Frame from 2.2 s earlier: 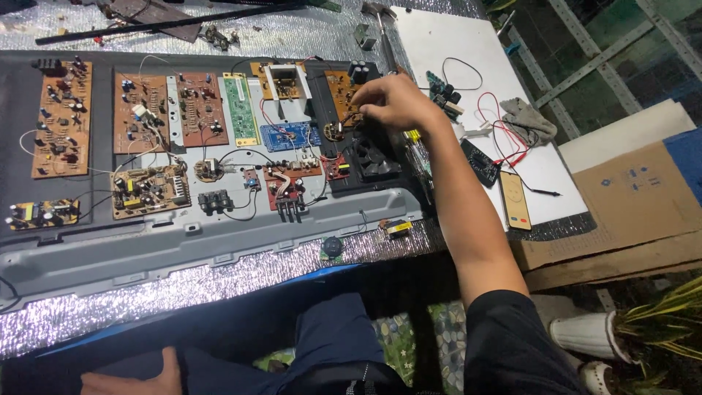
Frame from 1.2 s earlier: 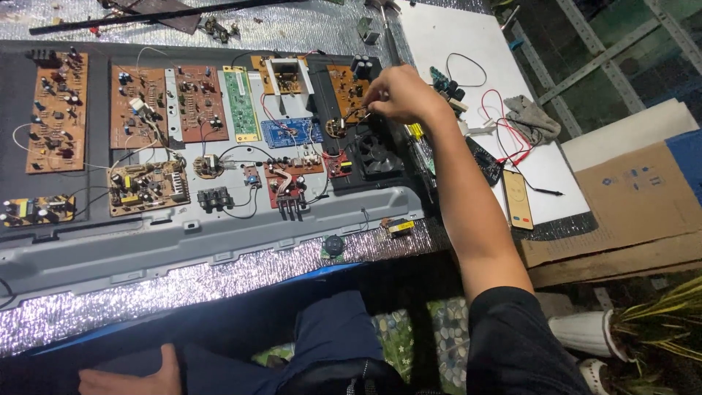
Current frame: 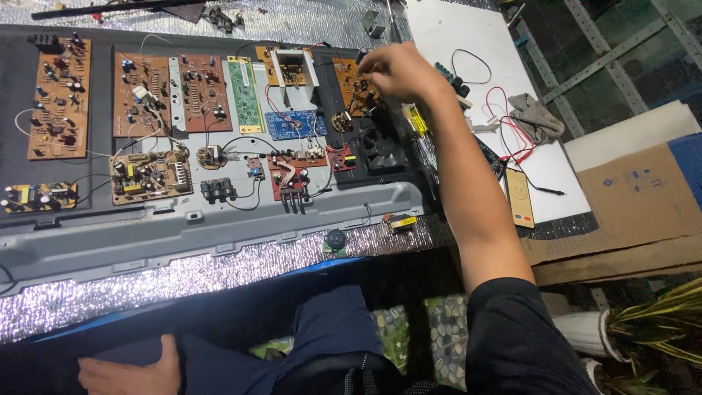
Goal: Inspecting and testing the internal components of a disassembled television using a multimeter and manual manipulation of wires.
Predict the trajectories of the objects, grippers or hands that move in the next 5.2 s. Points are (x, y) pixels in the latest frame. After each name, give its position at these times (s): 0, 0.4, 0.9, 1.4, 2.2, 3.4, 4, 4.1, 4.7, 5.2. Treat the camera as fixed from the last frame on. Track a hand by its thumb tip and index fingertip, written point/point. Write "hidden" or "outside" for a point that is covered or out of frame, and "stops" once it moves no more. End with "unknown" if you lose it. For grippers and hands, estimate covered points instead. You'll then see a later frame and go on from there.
right hand: (372, 77)/(358, 73) (384, 85)/(373, 80) (384, 96)/(378, 94) (385, 81)/(380, 77) (374, 68)/(362, 57) (361, 76)/(357, 68) (360, 78)/(355, 69) (360, 79)/(355, 69) (359, 81)/(357, 66) (364, 81)/(364, 65)

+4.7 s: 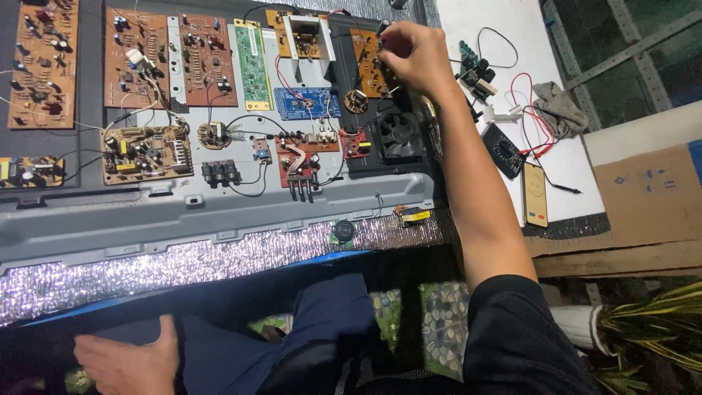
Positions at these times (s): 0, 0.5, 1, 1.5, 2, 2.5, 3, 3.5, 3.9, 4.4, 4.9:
right hand: (381, 56)/(381, 39) (388, 57)/(389, 39) (392, 48)/(386, 40) (384, 57)/(384, 52) (391, 43)/(391, 41) (387, 42)/(386, 43) (394, 49)/(393, 47) (396, 54)/(394, 56) (393, 58)/(392, 61) stops

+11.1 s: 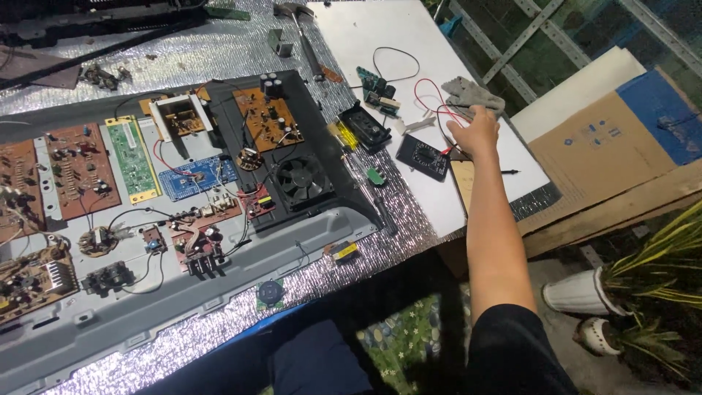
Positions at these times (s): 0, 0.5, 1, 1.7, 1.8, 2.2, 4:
black digital multimeter: (423, 157) (423, 157) (425, 148) (398, 193) (386, 208) outside hidden
red and black test leads: (438, 113) (438, 113) (431, 107) (437, 192) (434, 205) (357, 298) (220, 387)
right hand: (452, 123)/(473, 109) (450, 137)/(479, 127) (422, 170)/(437, 143) (388, 259)/(415, 207) (374, 274)/(403, 226) outside/(323, 386) (414, 238)/(404, 259)

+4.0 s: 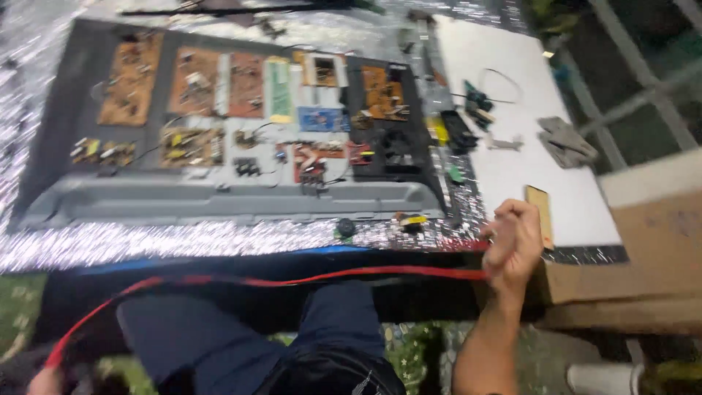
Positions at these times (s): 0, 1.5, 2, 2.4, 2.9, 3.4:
black digital multimeter: hidden (241, 302) (252, 299) (250, 301) (233, 305) (380, 228)
red and black test leads: (302, 281) (290, 359) (287, 361) (286, 361) (294, 355) (400, 330)
right hand: (503, 216)/(480, 237) (237, 329)/(239, 310) (241, 320)/(239, 308) (242, 321)/(237, 311) (247, 350)/(259, 285) (394, 255)/(388, 238)

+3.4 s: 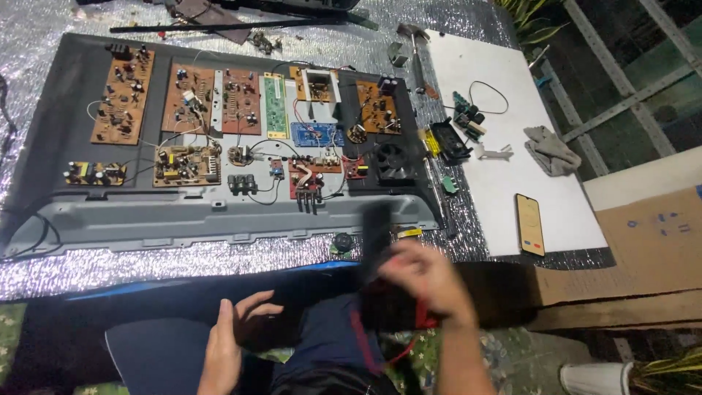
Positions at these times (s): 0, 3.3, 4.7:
black digital multimeter: (376, 241) hidden outside
red and black test leads: (400, 346) hidden outside
left hand: (222, 300)/(271, 296) (212, 336)/(215, 334) (70, 385)/(113, 377)

